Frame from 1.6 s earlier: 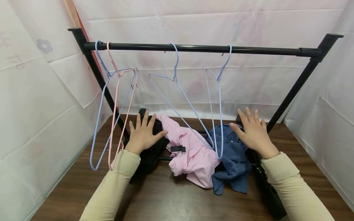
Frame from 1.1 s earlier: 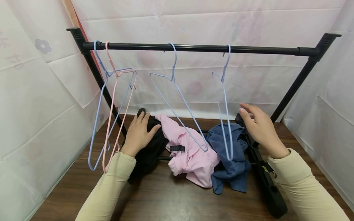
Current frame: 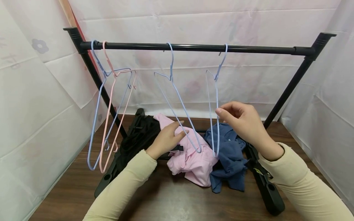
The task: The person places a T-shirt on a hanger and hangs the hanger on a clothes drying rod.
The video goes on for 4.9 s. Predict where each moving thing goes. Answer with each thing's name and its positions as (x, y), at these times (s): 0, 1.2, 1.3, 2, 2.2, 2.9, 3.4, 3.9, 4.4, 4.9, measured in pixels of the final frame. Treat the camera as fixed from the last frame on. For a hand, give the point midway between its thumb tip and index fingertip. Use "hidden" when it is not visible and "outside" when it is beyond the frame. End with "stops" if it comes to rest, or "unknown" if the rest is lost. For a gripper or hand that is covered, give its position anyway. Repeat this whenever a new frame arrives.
light blue wire hanger: (214, 97) (218, 97) (219, 96) (212, 93) (212, 92) (214, 89) (222, 87) (232, 86) (240, 95) (247, 103)
left hand: (181, 126) (212, 129) (214, 129) (218, 136) (218, 138) (217, 144) (216, 149) (216, 152) (218, 145) (221, 135)
right hand: (213, 112) (215, 121) (216, 121) (222, 117) (224, 117) (232, 113) (242, 111) (257, 115) (268, 125) (277, 134)

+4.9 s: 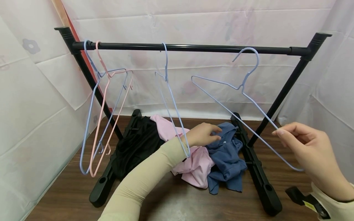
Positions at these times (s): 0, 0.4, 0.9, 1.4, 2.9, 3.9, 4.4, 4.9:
light blue wire hanger: (242, 104) (247, 110) (252, 114) (252, 117) (255, 121) stops
left hand: (218, 135) (221, 132) (220, 129) (219, 135) (201, 135) (224, 141) (219, 144) (219, 145)
right hand: (273, 135) (277, 140) (281, 145) (280, 148) (282, 149) stops

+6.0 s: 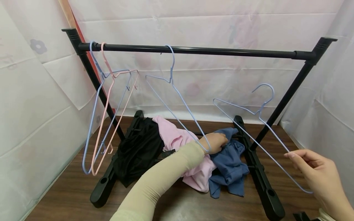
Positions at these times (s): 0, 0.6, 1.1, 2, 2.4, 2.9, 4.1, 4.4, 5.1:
light blue wire hanger: (258, 127) (259, 127) (259, 128) (252, 134) (249, 137) (247, 137) (237, 130) (235, 130) (230, 128)
dark blue T-shirt: (228, 161) (228, 161) (228, 159) (224, 156) (224, 154) stops
left hand: (217, 148) (219, 133) (213, 124) (197, 118) (192, 116) (193, 113) (200, 109) (202, 110) (205, 111)
right hand: (285, 156) (285, 157) (286, 159) (284, 164) (283, 166) (280, 165) (265, 158) (263, 158) (256, 155)

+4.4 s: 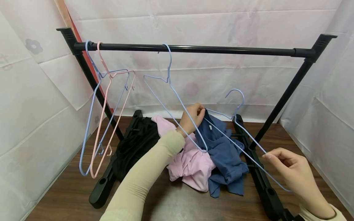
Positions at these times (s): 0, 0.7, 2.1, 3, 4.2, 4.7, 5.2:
light blue wire hanger: (234, 130) (229, 128) (223, 125) (221, 123) (221, 124) (219, 126) (218, 127)
left hand: (201, 109) (204, 111) (208, 112) (215, 115) (207, 106) (209, 112) (208, 116)
right hand: (262, 157) (255, 154) (245, 150) (241, 146) (243, 147) stops

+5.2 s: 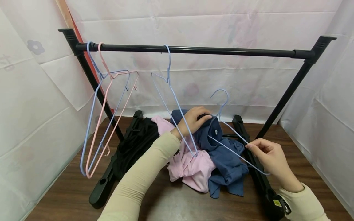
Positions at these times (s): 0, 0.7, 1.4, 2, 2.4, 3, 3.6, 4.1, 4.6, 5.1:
light blue wire hanger: (218, 128) (216, 124) (214, 121) (214, 119) (214, 119) (214, 119) (212, 118) (210, 117) stops
dark blue T-shirt: (221, 152) (221, 151) (220, 150) (221, 150) (221, 150) (221, 150) (222, 150) (223, 149) (226, 148) (228, 147)
left hand: (208, 116) (205, 115) (203, 114) (202, 111) (203, 110) (202, 111) (200, 111) (198, 110) stops
right hand: (244, 147) (257, 138) (263, 136) (236, 137) (227, 137) (222, 140) (230, 143) (240, 144) (249, 141) (257, 139)

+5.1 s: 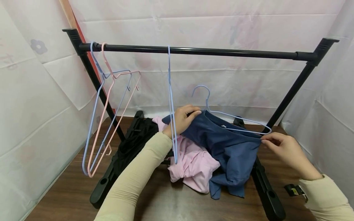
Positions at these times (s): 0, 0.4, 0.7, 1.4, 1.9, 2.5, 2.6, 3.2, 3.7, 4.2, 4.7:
right hand: (258, 141) (267, 139) (268, 136) (256, 128) (246, 122) (237, 123) (241, 120) (246, 119) (244, 121) (243, 119) (236, 119)

